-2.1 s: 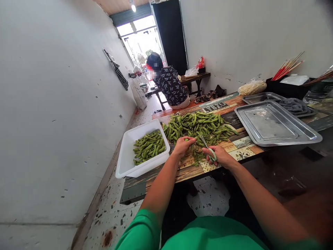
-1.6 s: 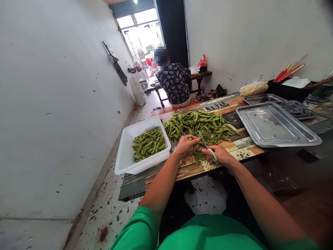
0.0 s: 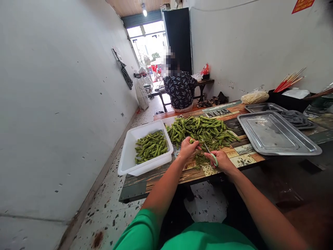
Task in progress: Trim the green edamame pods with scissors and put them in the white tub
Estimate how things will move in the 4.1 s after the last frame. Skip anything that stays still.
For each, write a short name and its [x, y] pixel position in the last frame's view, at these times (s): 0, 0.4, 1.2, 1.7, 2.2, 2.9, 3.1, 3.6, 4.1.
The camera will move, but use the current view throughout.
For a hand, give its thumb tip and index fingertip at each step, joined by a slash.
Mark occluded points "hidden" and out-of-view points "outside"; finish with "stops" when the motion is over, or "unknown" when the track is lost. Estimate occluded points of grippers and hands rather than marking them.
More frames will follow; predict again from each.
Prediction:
scissors with pale green handles: [211, 154] [212, 152] [211, 152] [209, 153] [210, 155] [210, 154] [211, 153] [217, 149] [216, 149]
left hand: [200, 140]/[196, 142] [158, 132]/[153, 128] [198, 148]/[198, 146] [202, 143]/[201, 143] [202, 142]/[200, 143] [202, 142]/[196, 143] [198, 142]/[196, 141] [201, 158]/[202, 155] [197, 145]/[197, 145]
right hand: [203, 154]/[210, 160] [205, 151]/[207, 156] [204, 153]/[208, 158] [203, 154]/[207, 159] [202, 156]/[208, 160] [203, 154]/[209, 161] [204, 153]/[209, 159] [213, 145]/[212, 151] [211, 146]/[211, 152]

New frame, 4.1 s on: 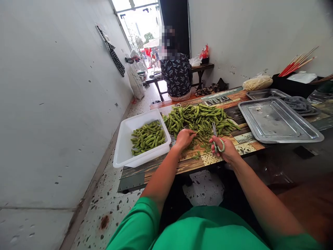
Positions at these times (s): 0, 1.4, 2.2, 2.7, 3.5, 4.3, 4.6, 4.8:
scissors with pale green handles: [216, 139] [209, 143] [210, 143] [210, 143] [209, 144] [213, 141] stops
left hand: [196, 135]/[197, 135] [202, 134]/[200, 138] [195, 127]/[193, 127] [200, 129]/[197, 130] [202, 132]/[200, 133] [194, 129]/[194, 125] [197, 126]/[196, 127] [202, 128]/[198, 131]
right hand: [212, 136]/[210, 142] [202, 146]/[208, 151] [202, 145]/[206, 147] [202, 145]/[205, 146] [202, 146]/[208, 150] [206, 141]/[209, 146] [205, 142]/[208, 146] [203, 143]/[208, 148]

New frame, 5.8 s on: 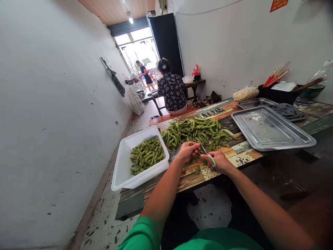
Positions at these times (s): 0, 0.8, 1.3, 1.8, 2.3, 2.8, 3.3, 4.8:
green edamame pod: [197, 147] [194, 144] [195, 142] [189, 142] [188, 144] [189, 144] hidden hidden
left hand: [202, 144]/[198, 146] [199, 142]/[196, 143] [198, 143]/[199, 141] [187, 139]/[191, 138] [191, 140]/[193, 134] [192, 142]/[195, 133] [186, 144]/[190, 139] [199, 143]/[199, 147]

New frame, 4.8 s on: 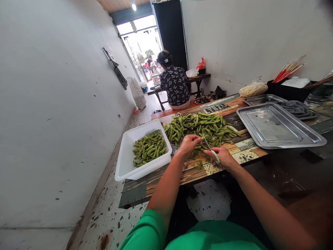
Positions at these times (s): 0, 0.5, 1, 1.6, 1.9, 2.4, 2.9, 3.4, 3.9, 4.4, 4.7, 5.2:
green edamame pod: hidden hidden hidden hidden hidden hidden hidden [191, 135] [201, 138] [202, 137] [198, 138] [201, 139]
left hand: [202, 138]/[202, 142] [203, 139]/[202, 142] [203, 138]/[202, 139] [201, 137]/[197, 136] [202, 137]/[197, 138] [200, 139]/[196, 139] [190, 138]/[190, 137] [193, 136]/[193, 135] [200, 138]/[196, 138] [201, 133]/[198, 136] [200, 133]/[201, 139] [202, 137]/[204, 144]

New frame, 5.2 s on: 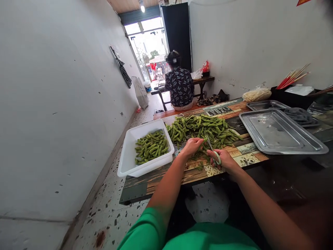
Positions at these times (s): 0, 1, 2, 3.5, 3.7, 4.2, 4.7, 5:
green edamame pod: hidden hidden [199, 139] [200, 140] [200, 140] [197, 137] [193, 140] [195, 143]

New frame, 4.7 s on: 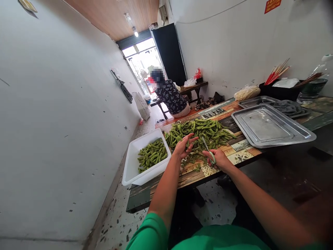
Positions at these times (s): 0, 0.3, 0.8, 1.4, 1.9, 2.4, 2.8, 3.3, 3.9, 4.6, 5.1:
green edamame pod: hidden hidden hidden [191, 143] [193, 142] [198, 143] [194, 143] [193, 140] [190, 140] [194, 144] hidden
left hand: [189, 135]/[194, 134] [193, 137]/[196, 137] [165, 144]/[161, 134] [192, 146]/[192, 144] [196, 142]/[196, 139] [200, 145]/[199, 144] [195, 141]/[194, 139] [193, 138]/[195, 138] [195, 141]/[193, 140] [195, 142]/[191, 142] [198, 136]/[196, 137]

